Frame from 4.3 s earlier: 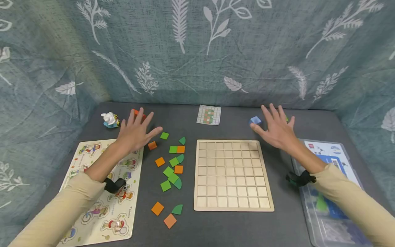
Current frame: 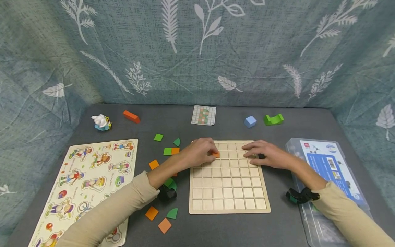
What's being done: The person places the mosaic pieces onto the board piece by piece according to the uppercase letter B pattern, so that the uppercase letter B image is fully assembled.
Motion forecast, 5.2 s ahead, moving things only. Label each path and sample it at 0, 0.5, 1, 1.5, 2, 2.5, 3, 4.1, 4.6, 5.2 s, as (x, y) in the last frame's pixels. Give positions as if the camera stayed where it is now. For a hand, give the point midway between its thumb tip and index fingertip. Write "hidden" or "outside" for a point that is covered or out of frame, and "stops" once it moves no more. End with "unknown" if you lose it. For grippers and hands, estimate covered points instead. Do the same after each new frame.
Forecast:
light green square tile: (159, 137) (159, 137) (159, 137) (159, 137) (159, 136) (160, 131) (222, 150) (225, 154) stops
left hand: (209, 155) (209, 157) (177, 140) (155, 136) (155, 137) (159, 131) (216, 151) (219, 158) (175, 136) (172, 140)

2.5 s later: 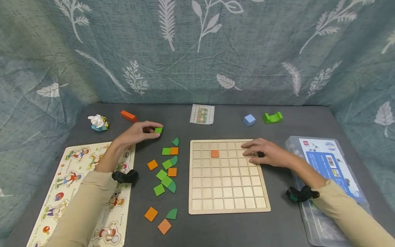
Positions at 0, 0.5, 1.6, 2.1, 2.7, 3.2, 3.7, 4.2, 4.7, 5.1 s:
light green square tile: (159, 130) (221, 150) (224, 154) stops
dark green quarter-circle tile: (175, 142) (175, 142) (175, 142) (175, 142) (175, 142) (175, 142) (177, 139) (224, 147) (233, 153) (233, 154)
left hand: (157, 131) (215, 151) (218, 157) (174, 136) (170, 140) (171, 140) (172, 141) (217, 147) (226, 155) (225, 155)

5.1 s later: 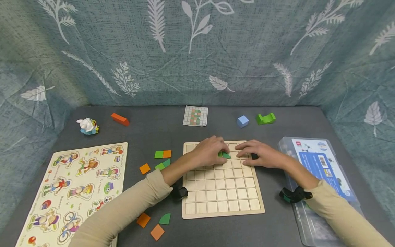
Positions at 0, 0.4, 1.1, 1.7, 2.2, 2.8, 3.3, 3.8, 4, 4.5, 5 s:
light green square tile: (159, 154) (159, 154) (159, 154) (159, 154) (159, 155) (157, 153) (194, 160) (211, 165) stops
left hand: (219, 157) (207, 154) (152, 154) (155, 154) (155, 155) (154, 154) (189, 161) (205, 166) stops

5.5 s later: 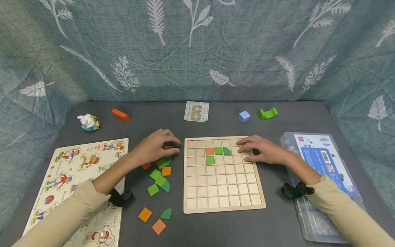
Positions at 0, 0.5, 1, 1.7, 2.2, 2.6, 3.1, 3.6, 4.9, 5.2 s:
orange square tile: (168, 148) (168, 148) (170, 148) (197, 152) (229, 160) stops
left hand: (174, 149) (162, 147) (161, 150) (190, 153) (221, 162) stops

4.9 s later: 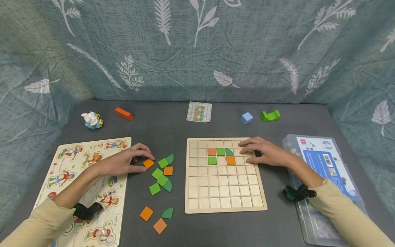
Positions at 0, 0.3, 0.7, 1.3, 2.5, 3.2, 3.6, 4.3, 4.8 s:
orange square tile: (148, 163) (149, 163) (191, 164) (215, 170) stops
light green square tile: (163, 163) (163, 163) (163, 163) (163, 163) (163, 163) (163, 163) (164, 163) (161, 158) (164, 152)
left hand: (145, 163) (146, 163) (186, 165) (210, 171) (206, 176) (156, 161) (156, 164) (156, 162) (160, 156)

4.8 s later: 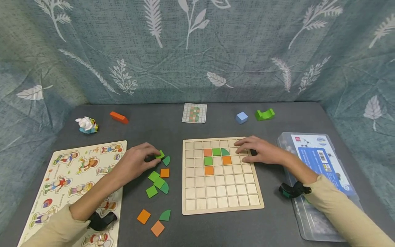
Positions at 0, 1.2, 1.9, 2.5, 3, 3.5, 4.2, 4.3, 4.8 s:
light green square tile: (160, 154) (219, 169) (218, 169) (218, 169) (218, 169) (218, 169) hidden hidden hidden
dark green quarter-circle tile: (167, 161) (167, 161) (167, 161) (167, 161) (167, 160) (200, 159) (230, 167) stops
left hand: (156, 158) (210, 171) (198, 166) (162, 159) (162, 161) (193, 159) (224, 167) (225, 168) (221, 170)

